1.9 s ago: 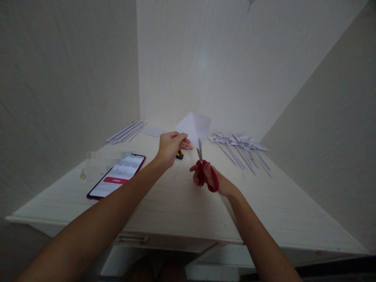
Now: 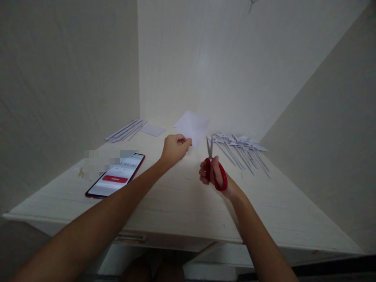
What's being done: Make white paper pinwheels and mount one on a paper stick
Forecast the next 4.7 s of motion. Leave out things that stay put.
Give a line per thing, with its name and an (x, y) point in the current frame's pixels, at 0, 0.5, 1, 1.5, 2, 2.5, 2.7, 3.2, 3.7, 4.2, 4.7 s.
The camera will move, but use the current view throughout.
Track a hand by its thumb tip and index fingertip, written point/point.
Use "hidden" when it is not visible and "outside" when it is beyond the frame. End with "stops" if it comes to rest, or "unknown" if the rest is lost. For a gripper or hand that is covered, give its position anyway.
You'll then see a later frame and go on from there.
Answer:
red-handled scissors: (211, 161) (202, 167) stops
right hand: (215, 154)/(204, 167) (203, 162)/(195, 178) (204, 159)/(194, 176) (205, 160)/(195, 177) (206, 160)/(194, 176) (206, 159)/(195, 176) (206, 160)/(196, 176) (205, 160)/(199, 178) (203, 161)/(202, 177) (203, 161)/(200, 176) (203, 160)/(199, 177)

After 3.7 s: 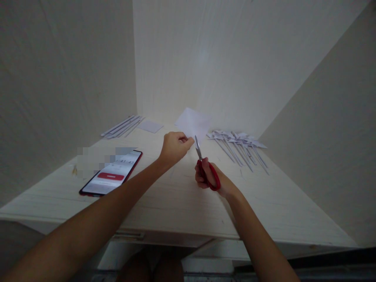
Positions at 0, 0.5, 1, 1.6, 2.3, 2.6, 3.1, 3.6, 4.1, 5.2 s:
right hand: (202, 158)/(201, 175) (202, 157)/(199, 173) (202, 157)/(198, 174) (202, 158)/(199, 175) (201, 159)/(202, 176) (201, 160)/(202, 177) (198, 161)/(204, 178) (200, 160)/(203, 177) (202, 160)/(201, 177) (202, 168)/(199, 176)

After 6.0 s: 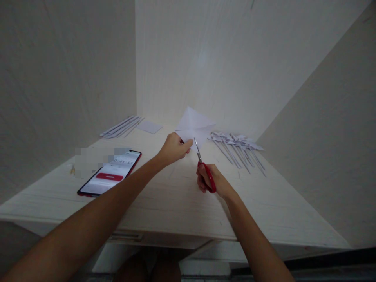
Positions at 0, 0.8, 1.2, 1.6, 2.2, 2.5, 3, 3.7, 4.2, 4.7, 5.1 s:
creased white paper square: (193, 127) (187, 123) (199, 147) (206, 148) (208, 145) (203, 142) (192, 127) (200, 130) (201, 134) stops
red-handled scissors: (201, 164) (215, 158) (224, 153) (232, 151) (231, 153) (222, 154) (214, 154) (203, 163) stops
left hand: (192, 142)/(188, 150) (186, 137)/(181, 146) (192, 159)/(192, 159) (196, 151)/(197, 149) (209, 156)/(209, 167) (197, 144)/(195, 153) (187, 135)/(188, 143) (191, 136)/(189, 146) (194, 139)/(190, 149) stops
right hand: (199, 164)/(201, 179) (215, 156)/(212, 170) (211, 155)/(218, 159) (217, 155)/(224, 158) (216, 153)/(222, 157) (215, 151)/(213, 159) (208, 159)/(212, 156) (217, 163)/(188, 174) (219, 162)/(187, 175) stops

